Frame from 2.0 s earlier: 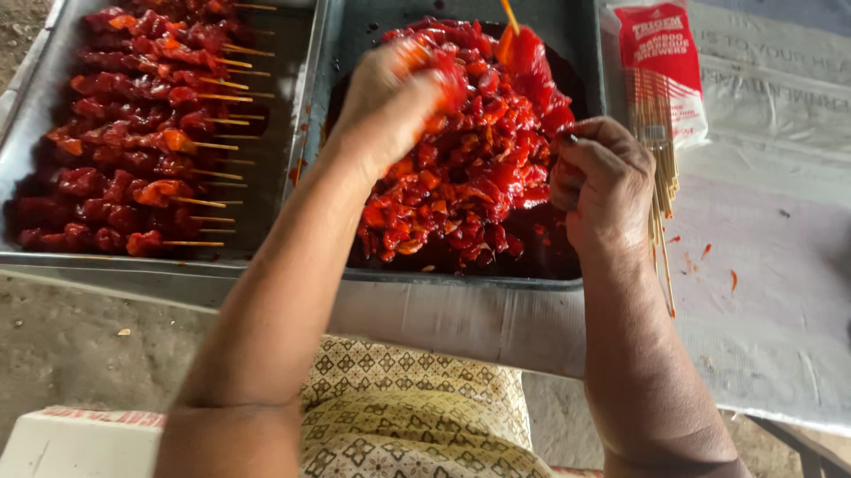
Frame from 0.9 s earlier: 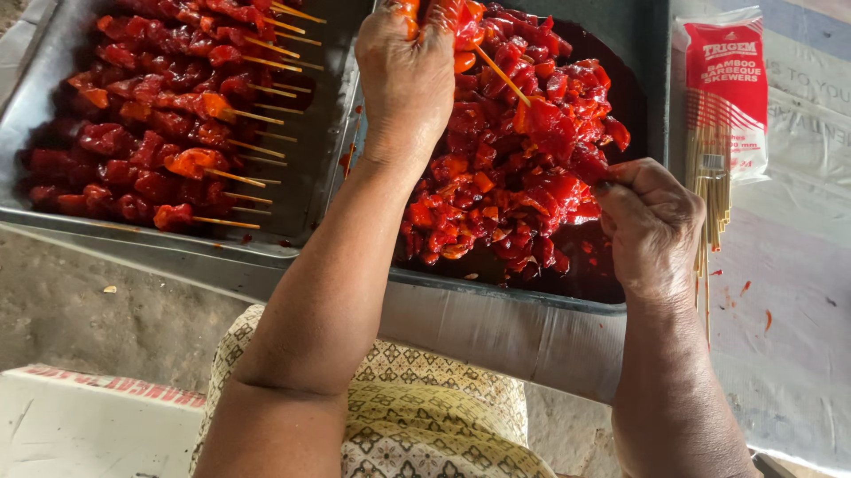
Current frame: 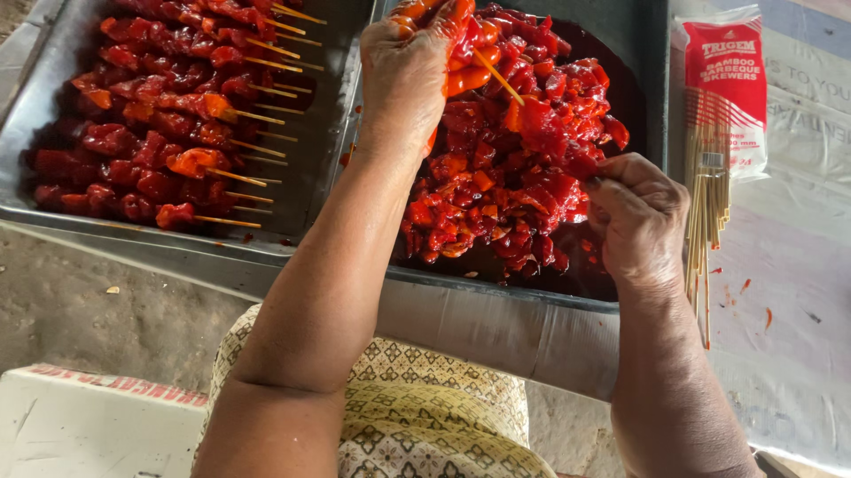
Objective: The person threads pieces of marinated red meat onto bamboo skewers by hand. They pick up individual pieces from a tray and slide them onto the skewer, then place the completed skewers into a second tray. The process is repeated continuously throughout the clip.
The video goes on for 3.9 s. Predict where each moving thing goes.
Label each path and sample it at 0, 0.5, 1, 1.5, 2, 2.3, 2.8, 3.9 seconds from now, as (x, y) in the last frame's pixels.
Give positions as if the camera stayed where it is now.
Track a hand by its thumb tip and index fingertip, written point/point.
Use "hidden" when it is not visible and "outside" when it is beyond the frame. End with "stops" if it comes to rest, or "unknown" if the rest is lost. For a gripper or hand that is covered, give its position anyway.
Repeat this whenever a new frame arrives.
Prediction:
bamboo skewer loaded with red meat: (547, 131) (534, 128) (510, 136) (518, 126) (644, 78) (665, 84) (676, 81) (533, 116)
red marinated meat piece: (460, 29) (459, 24) (451, 30) (516, 104) hidden hidden hidden (508, 84)
left hand: (456, 2)/outside outside/(461, 6) (430, 0)/outside (498, 41)/(525, 63) (562, 102)/(562, 83) (543, 178)/(546, 186) (527, 169)/(528, 171) outside
right hand: (590, 184)/(589, 188) (581, 189)/(580, 184) (559, 198)/(558, 197) (559, 196)/(558, 192) (665, 156)/(668, 152) (683, 153)/(683, 153) (690, 149)/(689, 151) (599, 182)/(594, 179)

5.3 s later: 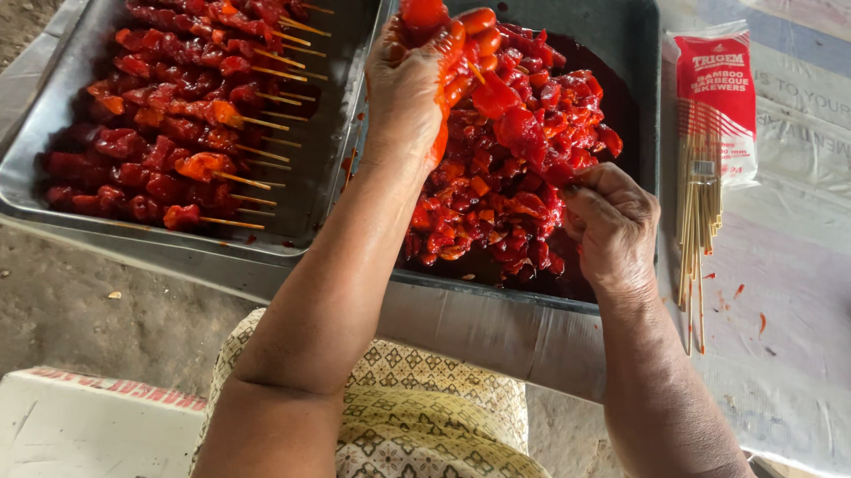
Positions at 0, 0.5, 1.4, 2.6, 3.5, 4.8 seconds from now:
bamboo skewer loaded with red meat: (521, 133) (509, 133) (498, 132) (483, 139) (498, 135) (540, 90)
red marinated meat piece: (493, 97) (485, 103) (478, 99) (468, 110) hidden hidden
red marinated meat piece: (423, 16) (448, 57) (453, 61) (445, 67) (473, 69) (523, 32)
left hand: (448, 25)/(448, 12) outside outside (418, 33)/(438, 12) (454, 42)/(478, 35) (564, 116)/(583, 114)
right hand: (574, 191)/(574, 193) (567, 195)/(567, 203) (557, 202)/(557, 202) (535, 216)/(539, 224) (538, 212)/(538, 211) (573, 197)/(572, 184)

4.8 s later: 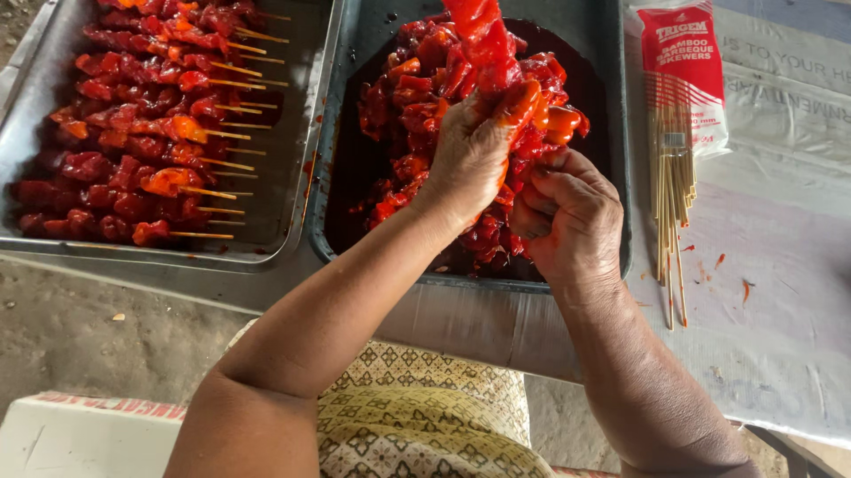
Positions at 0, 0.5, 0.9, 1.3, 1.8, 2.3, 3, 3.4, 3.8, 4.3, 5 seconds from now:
bamboo skewer loaded with red meat: (497, 73) (518, 76) (524, 76) (493, 105) (489, 104) (479, 105) (463, 118) (466, 120) (591, 67) (649, 70) (677, 80)
red marinated meat piece: (472, 16) (500, 20) (510, 17) (448, 17) (445, 19) (424, 19) (418, 61) (434, 73) hidden hidden hidden
left hand: (522, 98)/(543, 94) (545, 118)/(565, 107) (543, 119)/(552, 116) (483, 64)/(501, 53) (489, 82)/(513, 69) (452, 45)/(488, 43) (382, 15)/outside (400, 68)/(439, 36) (476, 55)/(475, 35) (504, 152)/(512, 158) (462, 124)/(493, 114)
right hand: (543, 179)/(540, 167) (557, 170)/(559, 166) (558, 169)/(562, 165) (537, 181)/(539, 176) (532, 186)/(530, 184) (530, 185)/(527, 180) (524, 190)/(525, 187) (526, 191)/(523, 187) (614, 151)/(619, 145) (665, 134)/(668, 146) (683, 136)/(687, 142)

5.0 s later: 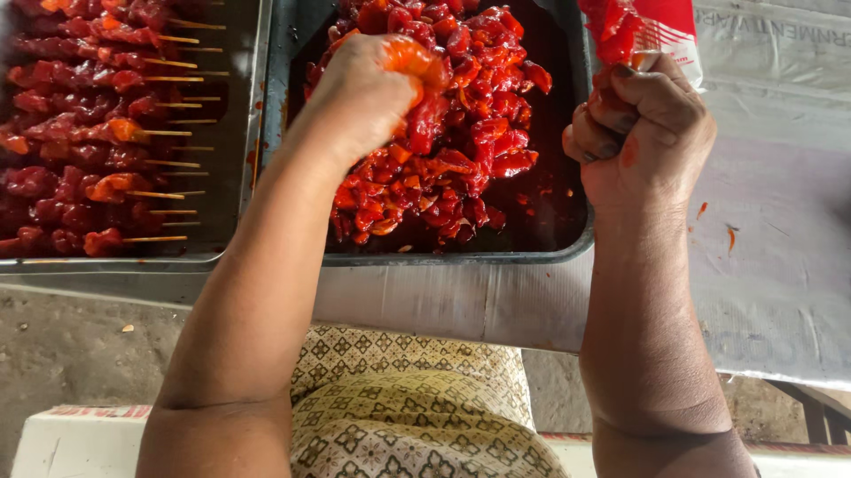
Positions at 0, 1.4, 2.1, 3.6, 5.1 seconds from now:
bamboo skewer loaded with red meat: (612, 16) (403, 68) (407, 76) (410, 79) (431, 26)
red marinated meat piece: hidden (358, 39) (366, 49) (375, 54) hidden
small red marinated meat piece: (423, 117) outside (286, 5) (321, 16) outside
left hand: (402, 95)/(433, 81) outside outside outside (377, 101)/(349, 67)
right hand: (627, 79)/(630, 85) (510, 144)/(501, 138) (498, 151)/(499, 167) (504, 150)/(494, 147) (518, 128)/(514, 121)

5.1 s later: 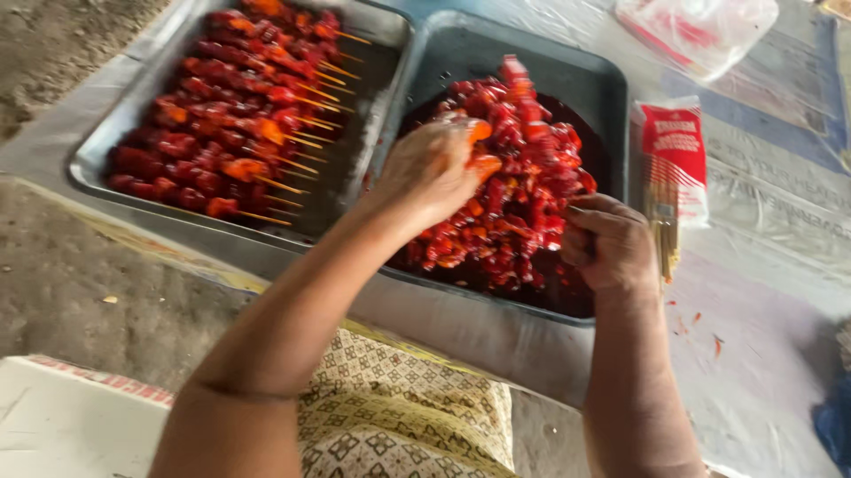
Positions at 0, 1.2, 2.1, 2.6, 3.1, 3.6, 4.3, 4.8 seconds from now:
bamboo skewer loaded with red meat: (535, 126) (324, 43) hidden hidden hidden hidden (292, 44) (292, 44)
bare bamboo skewer: hidden hidden hidden hidden (656, 256) (592, 264) (634, 205) (626, 173)
left hand: (491, 159)/(476, 132) (290, 167)/(289, 180) unknown
right hand: (575, 209)/(572, 204) (410, 66)/(405, 66) (663, 224)/(675, 193) (654, 297)/(667, 266) (672, 321)/(666, 299) (613, 327)/(608, 314) (626, 276)/(625, 266) (624, 234)/(625, 228)

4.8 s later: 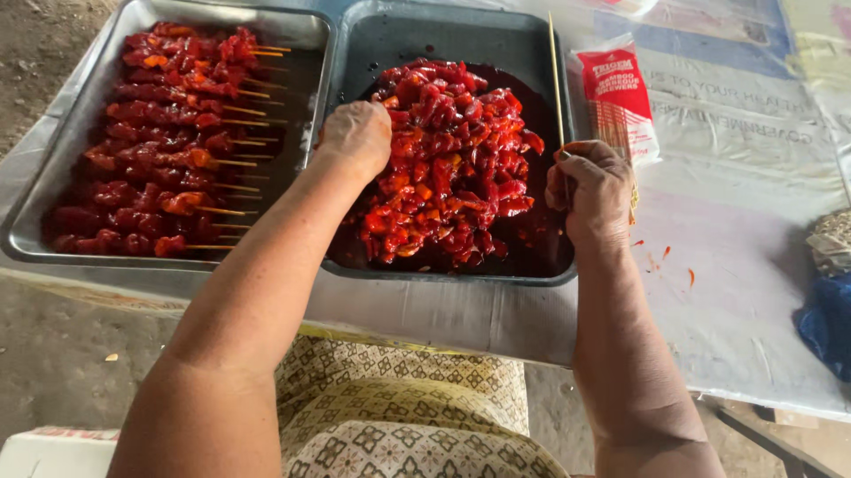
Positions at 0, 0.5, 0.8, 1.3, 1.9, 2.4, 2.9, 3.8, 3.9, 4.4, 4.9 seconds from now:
bare bamboo skewer: (557, 93) (536, 81) (487, 87) (458, 115) (454, 123) (455, 124) (457, 125) (451, 134) (451, 132) (451, 130) (444, 131)
orange-red marinated meat piece: hidden (393, 72) (388, 40) (386, 50) (405, 68) (412, 71) (419, 74) (427, 75) (430, 77) (436, 76) (421, 86)
left hand: (369, 134)/(365, 136) (391, 81)/(398, 66) (393, 55)/(395, 43) (385, 31)/(398, 29) (394, 39)/(404, 33) (402, 49)/(409, 41) (413, 50)/(425, 47) (413, 42)/(446, 66) (416, 44)/(450, 68) (420, 58)/(446, 64) (402, 45)/(430, 58)
right hand: (570, 153)/(569, 148) (552, 154)/(551, 150) (518, 163)/(510, 160) (511, 173)/(500, 165) (508, 179)/(499, 173) (506, 180)/(499, 174) (504, 181)/(494, 175) (490, 191)/(481, 182) (490, 189)/(480, 183) stops

